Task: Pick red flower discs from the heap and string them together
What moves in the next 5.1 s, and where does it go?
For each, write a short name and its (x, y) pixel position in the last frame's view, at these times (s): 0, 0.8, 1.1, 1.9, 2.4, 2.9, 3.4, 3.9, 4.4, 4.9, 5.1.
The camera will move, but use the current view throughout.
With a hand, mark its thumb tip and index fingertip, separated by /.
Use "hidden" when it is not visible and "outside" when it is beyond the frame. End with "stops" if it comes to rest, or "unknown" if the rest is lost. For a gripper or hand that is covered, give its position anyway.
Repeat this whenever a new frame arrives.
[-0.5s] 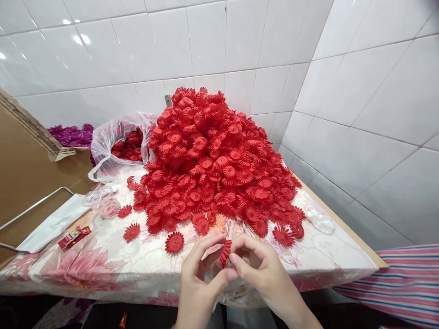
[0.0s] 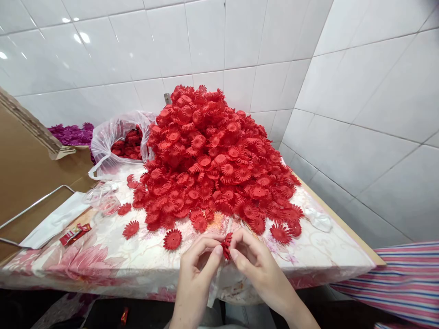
red flower disc: (227, 247) (209, 243) stops
red flower disc: (257, 225) (264, 225) (236, 241) (237, 248) (237, 253) (231, 251) (242, 238) (244, 240) (250, 244) stops
left hand: (223, 245)/(229, 254) (194, 240)/(195, 248) (216, 248)/(217, 238) (235, 259)/(236, 257) (232, 259)/(235, 265) (212, 236)/(216, 245) (197, 212)/(191, 216) (217, 220)/(212, 214) (205, 216)/(198, 253) (197, 177)/(181, 191) (188, 176)/(174, 169)
right hand: (227, 247)/(231, 254) (268, 224)/(273, 234) (237, 244)/(239, 249) (237, 255)/(238, 257) (237, 259)/(239, 267) (240, 255)/(245, 266) (250, 240)/(252, 250) (252, 243)/(253, 253) (261, 249)/(262, 259) (260, 252)/(261, 263) (258, 252)/(259, 263)

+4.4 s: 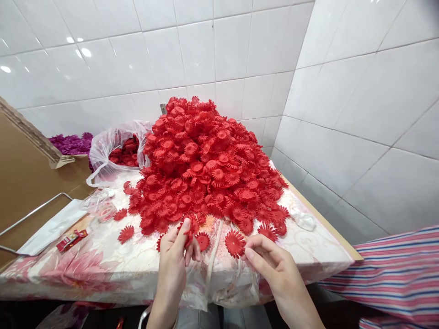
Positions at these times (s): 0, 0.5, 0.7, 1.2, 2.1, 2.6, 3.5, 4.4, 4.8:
red flower disc: (235, 243) (235, 248) (234, 246) (231, 246) (237, 266) (234, 266) (222, 251) (240, 255) (230, 252)
left hand: (194, 218)/(188, 253) (190, 182)/(174, 196) (181, 181)/(168, 175) (176, 172)/(174, 172) (230, 274)/(238, 265) (215, 260)/(219, 258) (211, 237)/(215, 243) (228, 255)/(232, 250) (220, 245)/(223, 254)
right hand: (243, 246)/(246, 257) (244, 250)/(246, 261) (243, 250)/(245, 261) (241, 249)/(242, 259) (234, 264)/(224, 254) (229, 257)/(228, 286) (219, 250)/(224, 278) (228, 241)/(237, 273) (227, 239)/(229, 271)

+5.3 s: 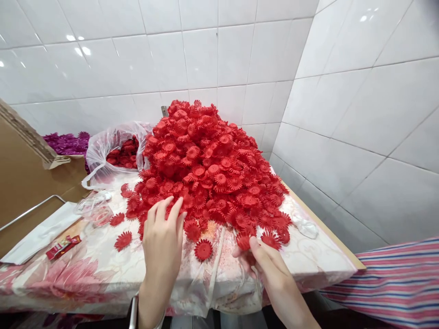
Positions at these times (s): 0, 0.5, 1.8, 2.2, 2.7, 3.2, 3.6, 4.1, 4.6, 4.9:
red flower disc: (203, 250) (203, 250) (217, 251) (224, 271) (244, 241) (205, 242) (218, 255) (238, 247) (225, 232) hidden
red flower disc: (246, 242) (227, 200) hidden hidden hidden hidden hidden hidden hidden hidden
left hand: (182, 210)/(181, 197) (178, 214)/(180, 203) (207, 271)/(213, 259) (214, 271)/(220, 265) (166, 235)/(168, 239) (201, 246)/(201, 244) (211, 253)/(213, 251) (192, 238)/(195, 243) (154, 246)/(154, 241) (171, 253)/(172, 249)
right hand: (248, 235)/(234, 256) (234, 205)/(225, 186) (215, 251)/(224, 277) (213, 260)/(225, 290) (235, 238)/(249, 261) (204, 240)/(212, 262) (215, 247)/(224, 269) (235, 239)/(248, 264) (226, 232)/(223, 234) (209, 252)/(208, 263)

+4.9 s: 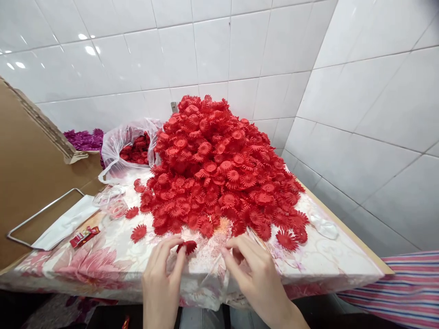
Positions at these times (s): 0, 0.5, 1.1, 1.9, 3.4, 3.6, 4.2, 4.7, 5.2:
red flower disc: (187, 247) (223, 257) (203, 255) (198, 246) (201, 261) (179, 245) stops
red flower disc: hidden hidden hidden hidden (293, 227) (311, 218) (255, 255) (271, 221) (240, 232)
left hand: (186, 246)/(186, 243) (225, 269)/(222, 260) (196, 244)/(189, 235) (186, 230)/(187, 221) (200, 262)/(198, 276) (182, 248)/(171, 267) (250, 263)/(253, 253) (214, 234)/(213, 235) (230, 246)/(238, 238)
right hand: (224, 248)/(223, 259) (224, 260)/(225, 265) (217, 259)/(221, 271) (207, 250)/(213, 261) (291, 220)/(298, 234) (316, 213)/(312, 221) (249, 246)/(257, 272) (270, 220)/(276, 241) (237, 236)/(246, 255)

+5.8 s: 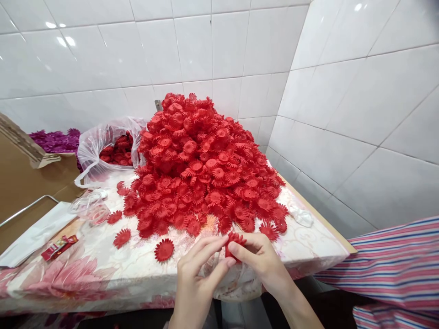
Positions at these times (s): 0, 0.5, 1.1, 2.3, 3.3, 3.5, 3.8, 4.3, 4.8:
red flower disc: (164, 250) (164, 250) (164, 250) (164, 250) (164, 250) (165, 253) (167, 256) (163, 255) (147, 265)
red flower disc: (235, 246) (231, 241) (230, 232) (231, 239) (226, 220) hidden hidden hidden hidden
left hand: (231, 256)/(232, 241) (210, 238)/(210, 237) (221, 248)/(228, 234) (225, 250)/(235, 241) (169, 254)/(161, 244) (173, 253)/(165, 241) (173, 256)/(170, 242) (168, 258)/(163, 240) (156, 268)/(148, 250)
right hand: (226, 240)/(234, 264) (237, 229)/(251, 252) (230, 237)/(241, 256) (230, 235)/(245, 257) (225, 227)/(218, 219) (221, 206)/(215, 203) (217, 192)/(209, 184) (186, 228)/(172, 215) (175, 198)/(168, 195)

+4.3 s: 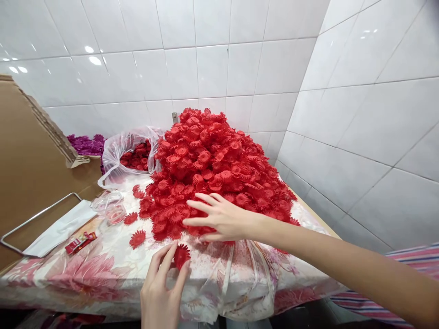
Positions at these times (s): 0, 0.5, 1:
red flower disc: (180, 256) (168, 263) (173, 264)
left hand: (183, 260)/(177, 243) (172, 268)/(165, 251) (176, 270)/(169, 251)
right hand: (200, 233)/(187, 219) (187, 203)/(180, 200) (186, 199)/(175, 193)

